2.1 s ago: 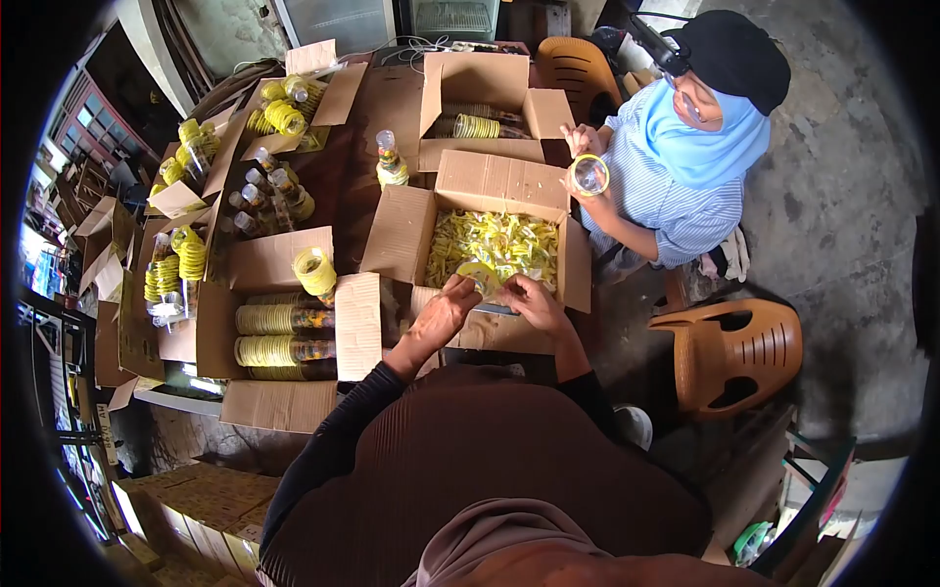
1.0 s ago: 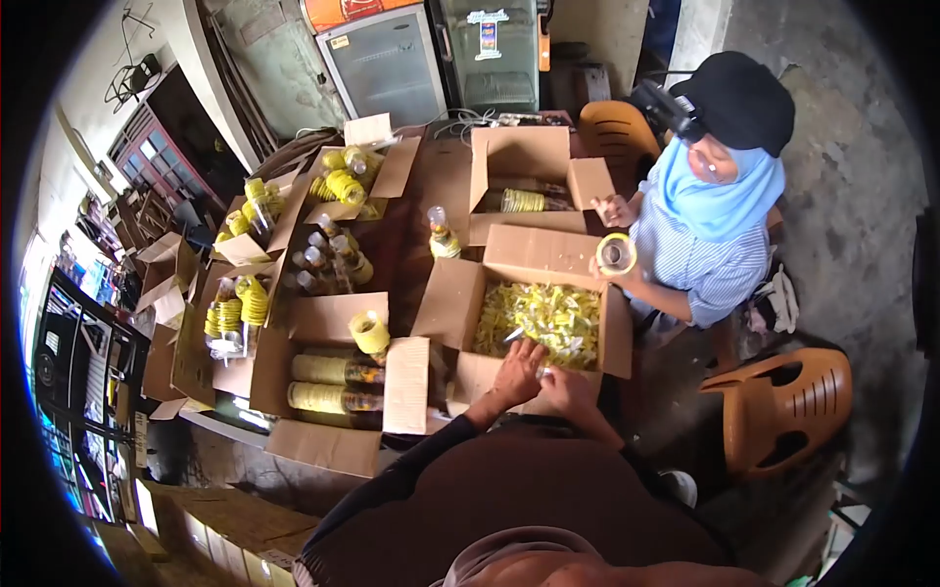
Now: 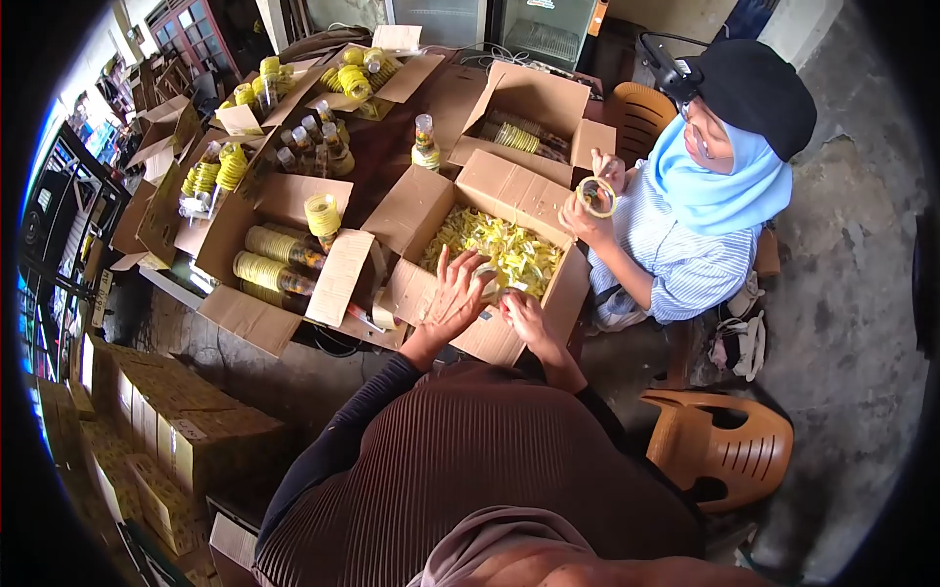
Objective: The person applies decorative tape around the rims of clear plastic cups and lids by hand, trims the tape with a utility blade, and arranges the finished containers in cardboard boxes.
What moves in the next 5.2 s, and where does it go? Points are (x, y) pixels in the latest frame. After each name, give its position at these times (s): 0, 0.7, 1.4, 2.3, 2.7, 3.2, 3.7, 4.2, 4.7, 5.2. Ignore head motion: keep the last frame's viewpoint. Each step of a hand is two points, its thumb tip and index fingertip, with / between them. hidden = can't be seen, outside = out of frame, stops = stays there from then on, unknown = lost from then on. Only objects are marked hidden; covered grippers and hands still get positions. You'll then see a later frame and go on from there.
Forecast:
clear plastic cup with yellow rim: (489, 286) (496, 303) (486, 299) (463, 284) (470, 290) (457, 259) (446, 289) (487, 359) (608, 502) (616, 528)
left hand: (491, 293)/(496, 265) (490, 305)/(497, 300) (478, 299)/(484, 293) (460, 288)/(459, 279) (459, 291)/(468, 286) (449, 277)/(456, 269) (424, 299)/(437, 294) (461, 361)/(472, 354) (500, 407)/(506, 405) (523, 444)/(526, 441)
right hand: (502, 290)/(501, 306) (507, 310)/(504, 299) (495, 292)/(498, 289) (475, 285)/(478, 284) (482, 285)/(485, 285) (512, 281)/(519, 276) (453, 292)/(468, 252) (495, 385)/(509, 369) (608, 512)/(621, 517) (616, 539)/(630, 532)

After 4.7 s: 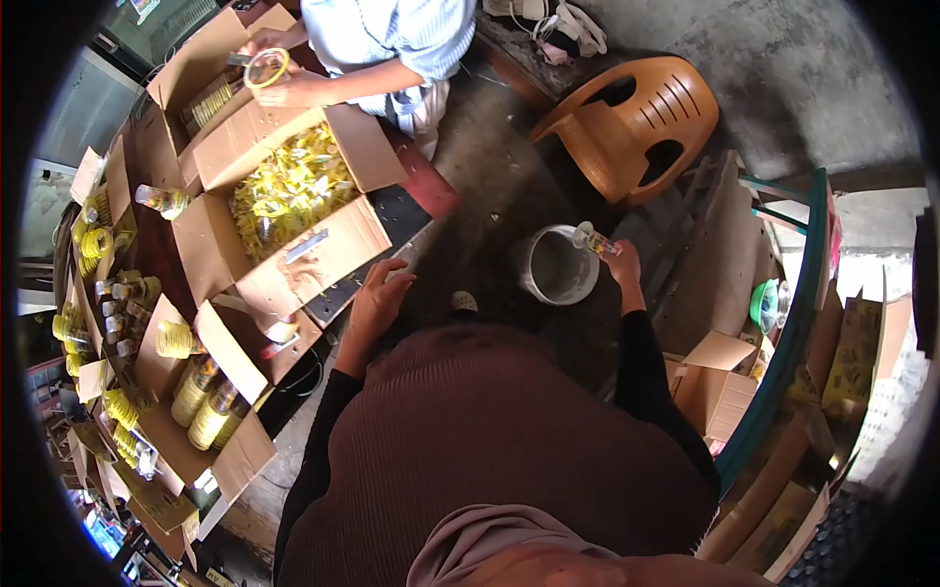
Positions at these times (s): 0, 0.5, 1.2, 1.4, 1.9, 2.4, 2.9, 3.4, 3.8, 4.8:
clear plastic cup with yellow rim: (593, 241) (625, 251) (638, 269) (640, 270) (585, 240) (506, 202) (439, 213) (377, 184) (260, 245) (298, 236)
left hand: (408, 281)/(410, 274) (463, 281)/(464, 277) (454, 294)/(453, 290) (449, 300)/(449, 295) (425, 318)/(422, 315) (354, 323)/(352, 317) (291, 337)/(289, 329) (301, 296)/(293, 278) (279, 245)/(256, 224) (316, 245)/(292, 232)
right hand: (602, 248)/(617, 240) (636, 260)/(639, 244) (653, 272)/(652, 262) (651, 273)/(653, 263) (631, 278)/(633, 268) (516, 218)/(529, 199) (452, 233)/(464, 211) (393, 212)/(400, 189) (313, 242)/(292, 222) (287, 224)/(283, 213)

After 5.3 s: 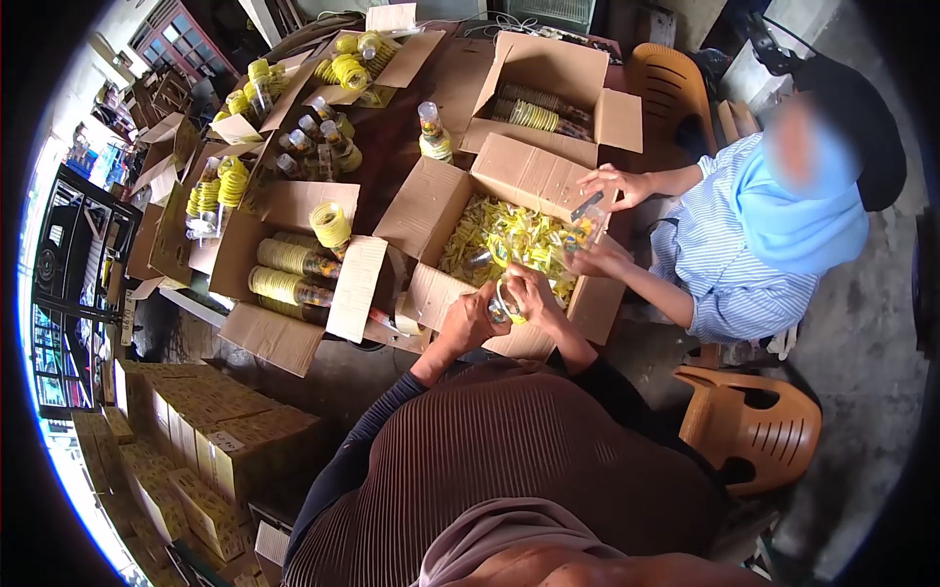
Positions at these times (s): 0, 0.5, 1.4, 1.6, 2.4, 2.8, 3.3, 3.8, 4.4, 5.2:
clear plastic cup with yellow rim: (505, 302) (492, 284) (498, 300) (501, 300) (502, 275) (495, 273) (496, 288) (495, 292) (434, 253) (493, 280)
left hand: (505, 318)/(494, 291) (498, 308)/(483, 264) (498, 333)/(495, 299) (496, 323)/(497, 298) (516, 301)/(504, 264) (505, 286)/(495, 259) (481, 288)/(480, 267) (495, 273)/(497, 263) (423, 237)/(423, 234) (481, 269)/(479, 259)
right hand: (505, 275)/(512, 279) (541, 262)/(546, 257) (490, 286)/(497, 276) (495, 278)/(504, 275) (512, 229)/(503, 241) (526, 225)/(521, 241) (506, 242)/(507, 256) (510, 247)/(509, 257) (519, 259)/(524, 254) (519, 262)/(521, 250)

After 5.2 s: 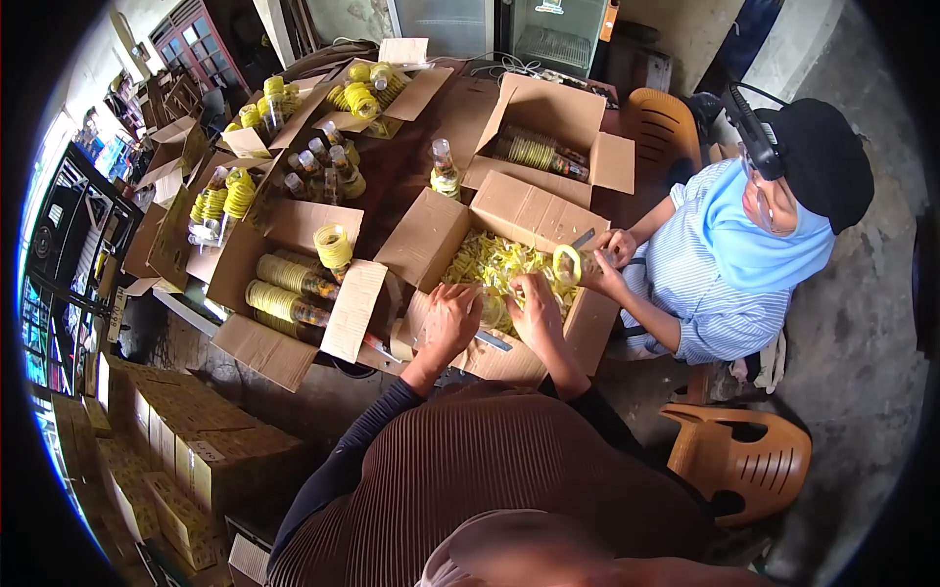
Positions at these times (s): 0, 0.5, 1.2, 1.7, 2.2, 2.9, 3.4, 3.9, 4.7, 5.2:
clear plastic cup with yellow rim: (489, 307) (495, 310) (496, 314) (468, 306) (484, 304) (446, 312) (445, 312) (453, 306) (440, 298) (435, 294)
gray metal utility blade: (492, 340) (492, 340) (492, 340) (492, 340) (492, 340) (486, 336) (487, 319) (479, 319) (471, 306) (468, 292)
left hand: (478, 296)/(477, 286) (487, 302)/(485, 297) (488, 310)/(489, 305) (456, 290)/(456, 287) (472, 299)/(470, 288) (467, 330)/(453, 298) (452, 327)/(433, 290) (457, 321)/(439, 284) (458, 308)/(435, 289) (453, 306)/(423, 286)
right hand: (514, 290)/(517, 278) (498, 304)/(506, 292) (499, 306)/(506, 305) (517, 301)/(524, 309) (505, 302)/(504, 303) (487, 327)/(496, 313) (506, 315)/(505, 306) (490, 331)/(489, 320) (484, 321)/(484, 309) (476, 300)/(478, 292)

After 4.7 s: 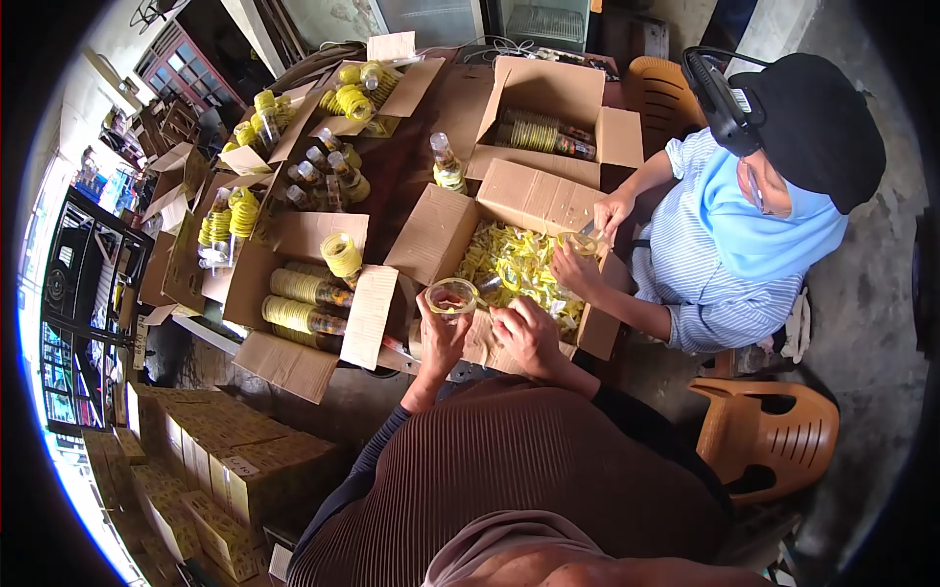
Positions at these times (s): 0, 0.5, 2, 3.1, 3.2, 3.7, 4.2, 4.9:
clear plastic cup with yellow rim: (451, 299) (445, 295) (466, 314) (472, 315) (466, 307) (479, 308) (472, 305) (465, 309)
left hand: (470, 308)/(444, 290) (465, 306)/(432, 288) (482, 320)/(450, 292) (491, 327)/(474, 300) (488, 320)/(470, 293) (499, 326)/(484, 295) (488, 321)/(477, 295) (477, 328)/(473, 294)
right hand: (498, 319)/(496, 308) (488, 298)/(488, 290) (494, 304)/(499, 299) (502, 306)/(505, 304) (507, 303)/(513, 299) (507, 299)/(505, 290) (507, 305)/(509, 297) (518, 310)/(508, 301)

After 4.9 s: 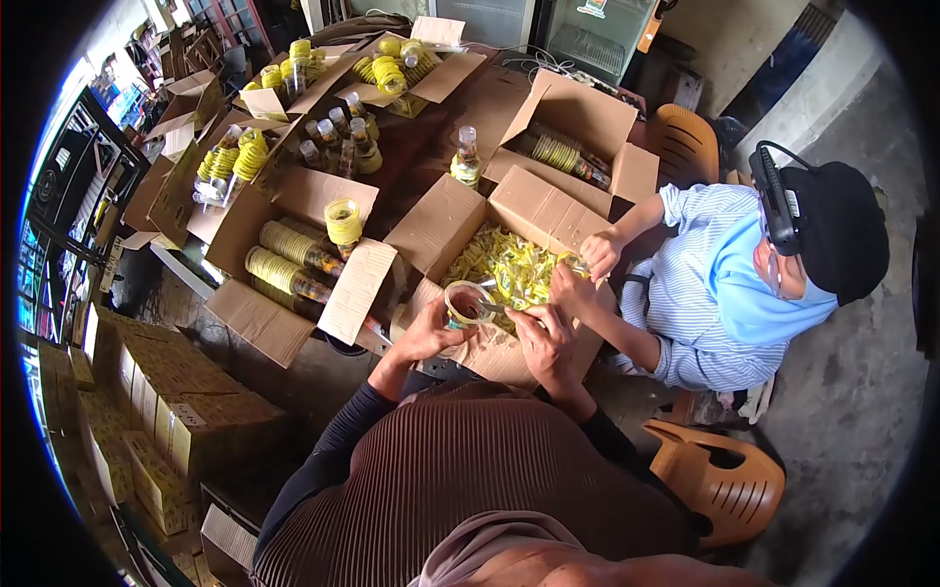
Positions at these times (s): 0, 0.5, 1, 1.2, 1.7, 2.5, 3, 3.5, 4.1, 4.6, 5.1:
left hand: (475, 326)/(478, 292) (466, 333)/(467, 289) (481, 319)/(441, 268) (483, 316)/(447, 276) (475, 314)/(446, 284) (487, 329)/(463, 290) (485, 327)/(461, 275) (466, 309)/(445, 271) (466, 315)/(447, 277) (468, 310)/(443, 274) (478, 320)/(455, 279)
right hand: (518, 318)/(512, 307) (510, 314)/(509, 304) (510, 320)/(513, 309) (504, 325)/(506, 316) (496, 319)/(500, 312) (499, 317)/(503, 307) (508, 315)/(512, 305) (496, 333)/(495, 322) (485, 322)/(488, 313) (495, 327)/(496, 315) (502, 327)/(506, 321)

